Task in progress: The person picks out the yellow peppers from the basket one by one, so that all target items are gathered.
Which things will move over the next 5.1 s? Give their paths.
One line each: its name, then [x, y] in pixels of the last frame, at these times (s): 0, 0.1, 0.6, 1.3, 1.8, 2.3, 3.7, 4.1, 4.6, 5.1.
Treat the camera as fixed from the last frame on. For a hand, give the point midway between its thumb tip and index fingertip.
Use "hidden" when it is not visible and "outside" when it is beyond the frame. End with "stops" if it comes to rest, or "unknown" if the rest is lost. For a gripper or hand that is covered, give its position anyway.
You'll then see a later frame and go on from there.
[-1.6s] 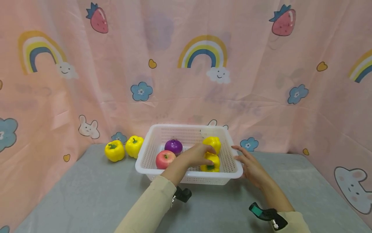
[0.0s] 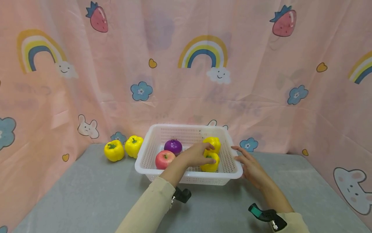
yellow bell pepper: [210, 162] [210, 162] [209, 162] [210, 162] [212, 158] [211, 151] [177, 147] [167, 146] [153, 142] [142, 139]
left hand: [220, 155] [220, 157] [218, 159] [218, 159] [220, 156] [219, 149] [185, 147] [174, 146] [160, 141] [150, 137]

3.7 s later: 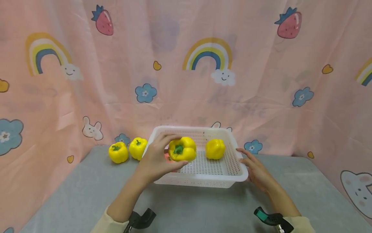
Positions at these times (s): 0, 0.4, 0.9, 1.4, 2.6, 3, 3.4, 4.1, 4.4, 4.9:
yellow bell pepper: [183, 150] [172, 148] [160, 143] [148, 141] [130, 141] [130, 144] [129, 147] [130, 149] [130, 151] [130, 154]
left hand: [190, 150] [179, 148] [166, 143] [155, 140] [140, 140] [139, 142] [139, 145] [140, 148] [139, 150] [139, 152]

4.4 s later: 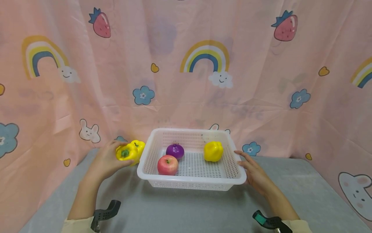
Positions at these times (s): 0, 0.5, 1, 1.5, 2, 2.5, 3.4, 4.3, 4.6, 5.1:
yellow bell pepper: [127, 154] [127, 158] [128, 161] [129, 163] [130, 165] stops
left hand: [137, 152] [137, 155] [138, 158] [139, 160] [140, 162] [141, 163] [143, 149] [184, 139] [200, 139] [215, 143]

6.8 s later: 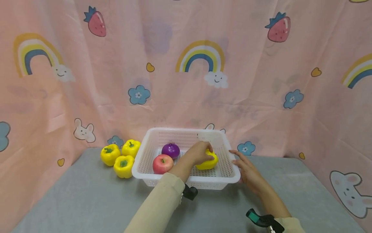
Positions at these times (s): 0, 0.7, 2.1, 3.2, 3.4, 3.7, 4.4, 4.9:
yellow bell pepper: [207, 161] [204, 162] [208, 151] [190, 146] [185, 148] [174, 151] [139, 148] [125, 142]
left hand: [218, 155] [217, 157] [218, 145] [198, 141] [193, 143] [181, 148] [142, 146] [130, 140]

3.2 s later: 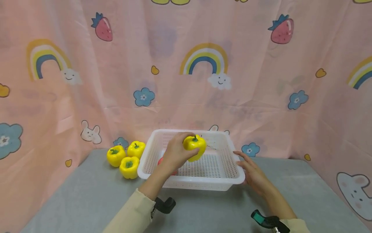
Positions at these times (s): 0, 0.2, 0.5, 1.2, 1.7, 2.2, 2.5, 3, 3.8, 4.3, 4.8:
yellow bell pepper: [195, 148] [189, 149] [178, 152] [144, 149] [131, 144] [126, 144] [124, 145] [118, 147] [114, 151] [112, 154] [111, 158]
left hand: [202, 142] [197, 144] [186, 149] [148, 147] [135, 141] [131, 141] [129, 142] [124, 141] [122, 145] [119, 149] [118, 152]

